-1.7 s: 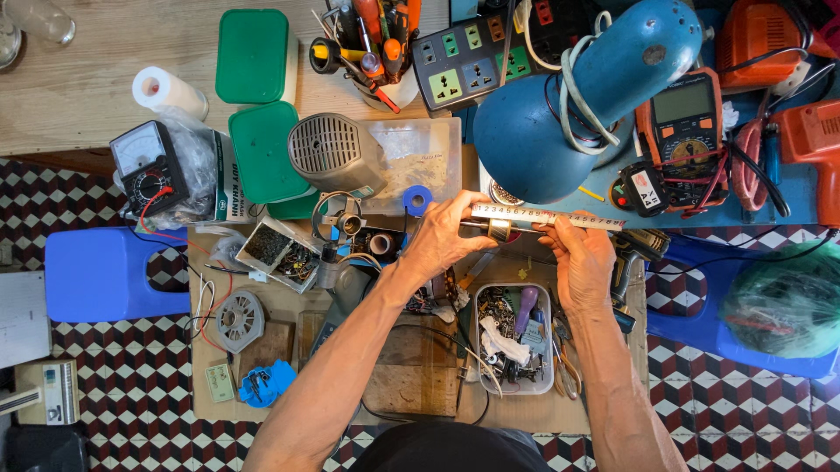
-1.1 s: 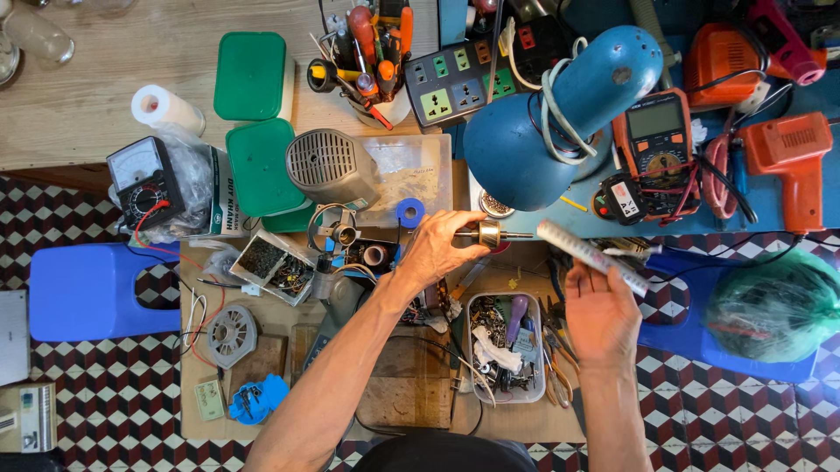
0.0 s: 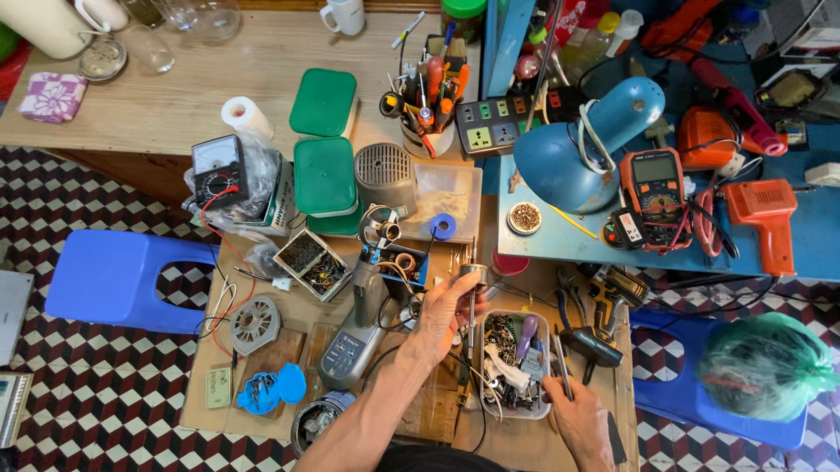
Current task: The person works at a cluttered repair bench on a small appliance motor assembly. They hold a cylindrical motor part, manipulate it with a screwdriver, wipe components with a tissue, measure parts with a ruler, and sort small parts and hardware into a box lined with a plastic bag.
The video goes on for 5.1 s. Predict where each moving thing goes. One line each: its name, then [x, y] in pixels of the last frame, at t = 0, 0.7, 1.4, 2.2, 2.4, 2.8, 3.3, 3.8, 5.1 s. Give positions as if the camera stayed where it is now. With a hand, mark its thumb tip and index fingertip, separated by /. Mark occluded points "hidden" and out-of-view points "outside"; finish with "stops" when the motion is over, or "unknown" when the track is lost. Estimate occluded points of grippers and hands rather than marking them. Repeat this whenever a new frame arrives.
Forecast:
metal motor rotor with long shaft: [474, 277] [460, 299] [459, 323] [431, 367] [426, 359] [412, 351] [499, 336] [498, 324] [259, 321]
numbered metal ruler: [563, 370] [558, 379] [560, 384] [571, 394] [567, 382] [544, 377] [578, 438] outside [504, 349]
left hand: [473, 277]/[478, 281] [447, 299]/[468, 300] [461, 346]/[458, 311] [436, 383]/[432, 352] [431, 376]/[425, 346] [422, 364]/[410, 338] [513, 346]/[496, 324] [506, 333]/[489, 310] [271, 335]/[257, 311]
right hand: [547, 380]/[549, 380] [546, 394]/[550, 381] [544, 396]/[544, 385] [553, 388]/[549, 384] [550, 392]/[545, 389] [527, 381]/[524, 378] [559, 435]/[556, 429] [557, 469]/[555, 463] [491, 366]/[491, 361]

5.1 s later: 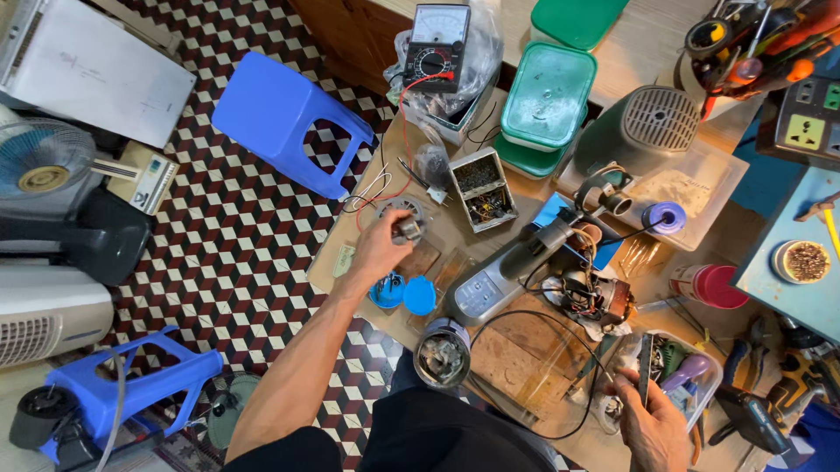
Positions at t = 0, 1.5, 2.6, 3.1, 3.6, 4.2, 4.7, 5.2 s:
metal motor rotor with long shaft: [408, 228] [459, 230] stops
numbered metal ruler: [644, 372] [506, 272] [585, 116] hidden hidden hidden [611, 82] [619, 139]
black analog multimeter: [436, 49] [436, 49] [547, 82] [540, 65] stops
large crumpled translucent plastic bag: [472, 59] [472, 59] [472, 59] [454, 71] [451, 65] [494, 84] [554, 41] [553, 87]
narrow clear bag of metal parts: hidden hidden hidden hidden hidden [423, 57] [427, 72] outside
left hand: [409, 244]/[404, 214] [383, 108]/[387, 108] [419, 83]/[409, 73] [432, 114]/[429, 96] [441, 95]/[441, 88] [419, 107]/[424, 84] [422, 115]/[417, 100] [457, 15]/[461, 7]
right hand: [622, 382]/[618, 373] [485, 279]/[488, 270] [529, 128]/[626, 113] [459, 106]/[512, 63] [436, 124]/[463, 74] [534, 97]/[543, 100] [594, 45]/[651, 48] [602, 106]/[655, 109]

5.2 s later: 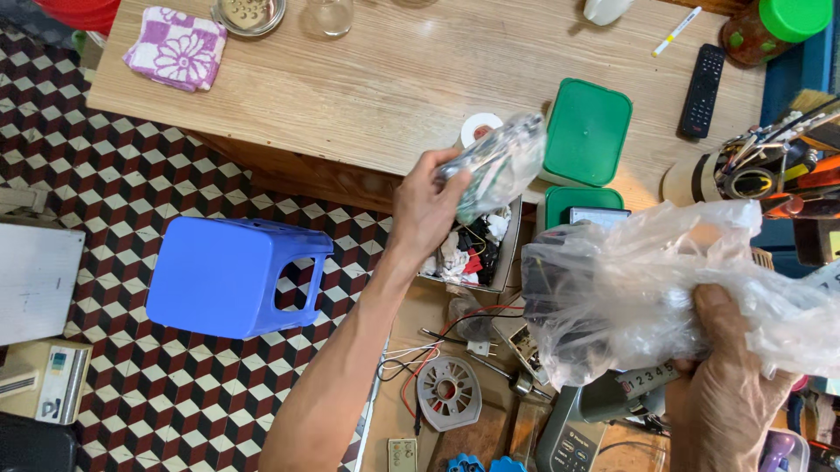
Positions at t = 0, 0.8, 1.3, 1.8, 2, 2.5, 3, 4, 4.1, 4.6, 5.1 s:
numbered metal ruler: [735, 328] [633, 426] [636, 438] [626, 438] [627, 440] [630, 443] [625, 438] [619, 434] [616, 430] [624, 420] [625, 425]
large crumpled translucent plastic bag: [656, 291] [638, 337] [636, 346] [624, 345] [626, 346] [627, 349] [623, 343] [620, 341] [619, 340] [613, 329] [620, 336]
narrow clear bag of metal parts: [496, 164] [587, 164] stops
crumpled white tissue: [453, 260] [453, 260] [453, 260] [453, 260] [465, 272] [465, 281] [453, 216] [437, 263] [442, 230] [426, 229] [454, 269]
left hand: [463, 176]/[456, 159] [428, 262]/[425, 253] [439, 265]/[444, 256] [440, 277]/[437, 274] [447, 292]/[452, 282] [451, 278]/[449, 279] [439, 214]/[430, 208] [426, 272]/[426, 255] [429, 238]/[421, 225] [435, 236]/[419, 233] [446, 273]/[444, 266]
right hand: [704, 296]/[752, 286] [667, 362]/[685, 345] [683, 363]/[690, 350] [674, 372]/[677, 361] [676, 373]/[677, 363] [681, 381]/[680, 371] [673, 374]/[669, 365] [668, 373]/[665, 363] [664, 368]/[663, 359] [655, 347]/[656, 339] [659, 359]/[666, 347]

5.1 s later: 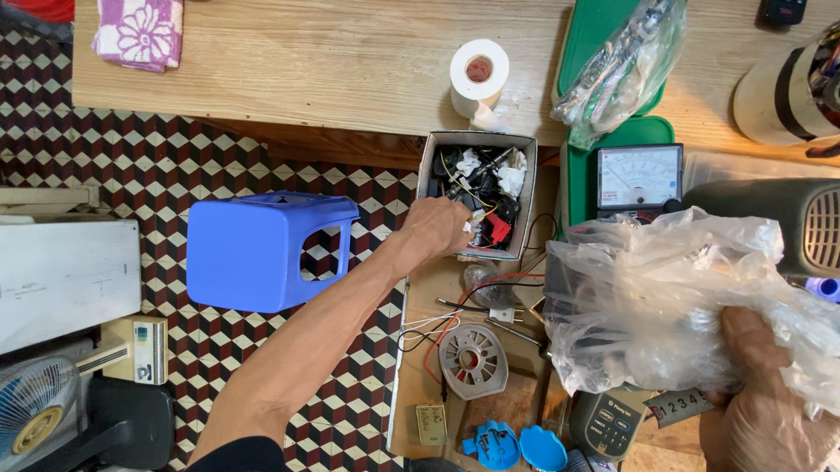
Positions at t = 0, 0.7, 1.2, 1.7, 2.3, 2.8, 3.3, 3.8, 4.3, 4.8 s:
numbered metal ruler: [682, 404] [776, 338] [768, 356] [763, 361] [763, 363] [786, 372] [783, 383] [787, 375] [799, 381] [788, 376]
large crumpled translucent plastic bag: [676, 302] [684, 304] [688, 319] [685, 326] [683, 325] [695, 333] [698, 341] [702, 337] [708, 342] [698, 335]
crumpled white tissue: [470, 227] hidden hidden [417, 242] [424, 249] [443, 227] [471, 215] [406, 205] [473, 218] [486, 205]
left hand: [465, 231]/[462, 222] [440, 233]/[446, 223] [449, 208]/[447, 199] [442, 247]/[434, 200] [444, 213]/[449, 201] [458, 230]/[460, 213] [466, 207]/[466, 202] [413, 184]/[402, 180] [503, 191]/[487, 179] [484, 194]/[475, 180]
right hand: [733, 326]/[743, 308] [712, 312]/[735, 294] [711, 322]/[728, 313] [711, 327]/[729, 315] [709, 334]/[729, 324] [727, 342]/[758, 327] [728, 345]/[760, 325] [729, 341]/[753, 321] [740, 340]/[758, 329] [734, 343]/[758, 326]

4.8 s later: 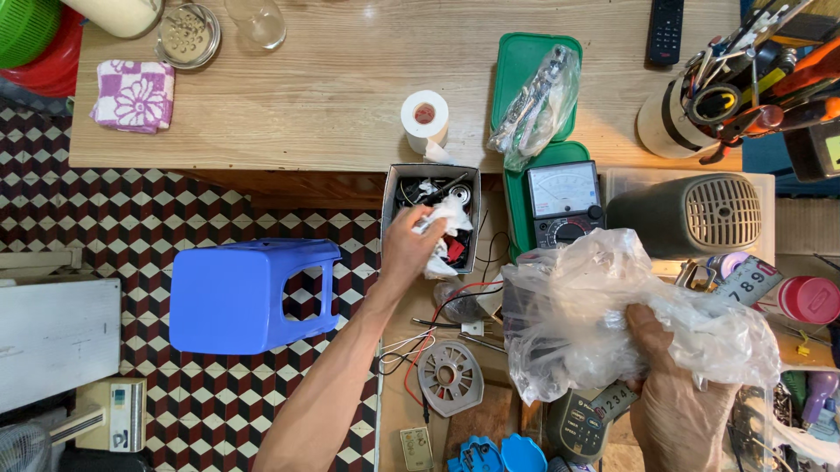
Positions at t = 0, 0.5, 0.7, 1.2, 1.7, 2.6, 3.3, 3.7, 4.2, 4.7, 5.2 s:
numbered metal ruler: [686, 338] [669, 327] [666, 325] [663, 330] [666, 328] [682, 343] [682, 347] [687, 352] [693, 359] [689, 352] [603, 256]
large crumpled translucent plastic bag: [617, 315] [601, 304] [599, 303] [596, 306] [606, 309] [617, 318] [617, 322] [622, 324] [631, 333] [625, 328] [535, 244]
crumpled white tissue: [445, 229] [390, 221] [406, 220] [426, 215] [402, 257] [438, 253] hidden hidden hidden [432, 238] [404, 266]
short cylindrical metal rotor: [459, 194] [459, 194] [459, 194] [459, 194] [459, 194] [459, 194] hidden hidden hidden [442, 209] [401, 217]
left hand: [442, 220]/[434, 209] [396, 199]/[390, 185] [424, 193]/[407, 192] [425, 186]/[422, 183] [394, 236]/[394, 241] [465, 218]/[454, 207] [461, 208]/[460, 202] [455, 205]/[456, 189] [459, 202]/[457, 182] [451, 228]/[435, 198] [403, 236]/[397, 211]
right hand: [641, 316]/[662, 302] [628, 303]/[644, 292] [621, 303]/[641, 294] [618, 307]/[637, 295] [623, 306]/[642, 296] [639, 318]/[656, 306] [638, 322]/[652, 314] [643, 323]/[663, 310] [650, 331]/[666, 322] [647, 327]/[664, 315] [561, 234]/[587, 216]

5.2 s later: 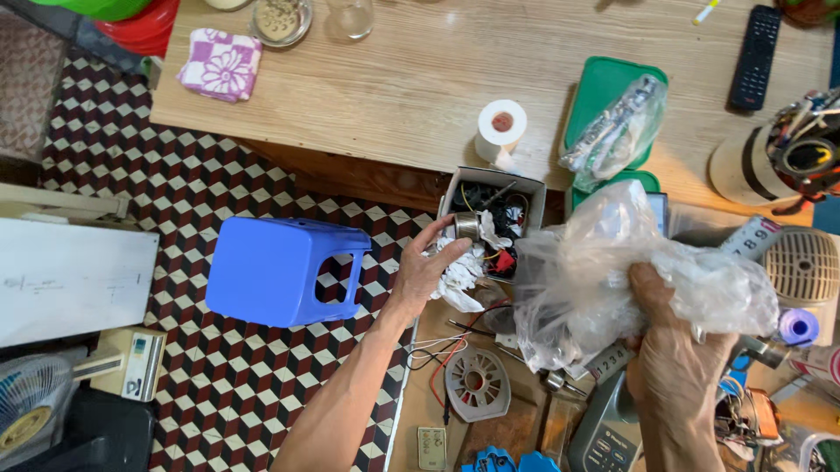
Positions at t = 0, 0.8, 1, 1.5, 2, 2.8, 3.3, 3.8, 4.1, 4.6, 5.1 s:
numbered metal ruler: [685, 299] [508, 214] [564, 242] outside outside outside outside outside outside outside outside
large crumpled translucent plastic bag: [617, 275] [477, 225] [500, 231] stops
crumpled white tissue: [458, 273] [421, 339] [428, 362] outside outside outside outside outside outside outside outside
short cylindrical metal rotor: [466, 226] [435, 269] [446, 293] [591, 464] outside outside outside outside outside outside outside
left hand: [465, 244]/[458, 218] [407, 289]/[437, 289] [414, 308]/[445, 314] outside/[576, 443] outside outside [789, 471]/outside outside/[763, 459] outside outside/[636, 460] outside/[699, 471]
right hand: [642, 270]/[671, 256] [479, 250]/[511, 205] [515, 270]/[561, 218] outside outside outside outside outside outside outside outside

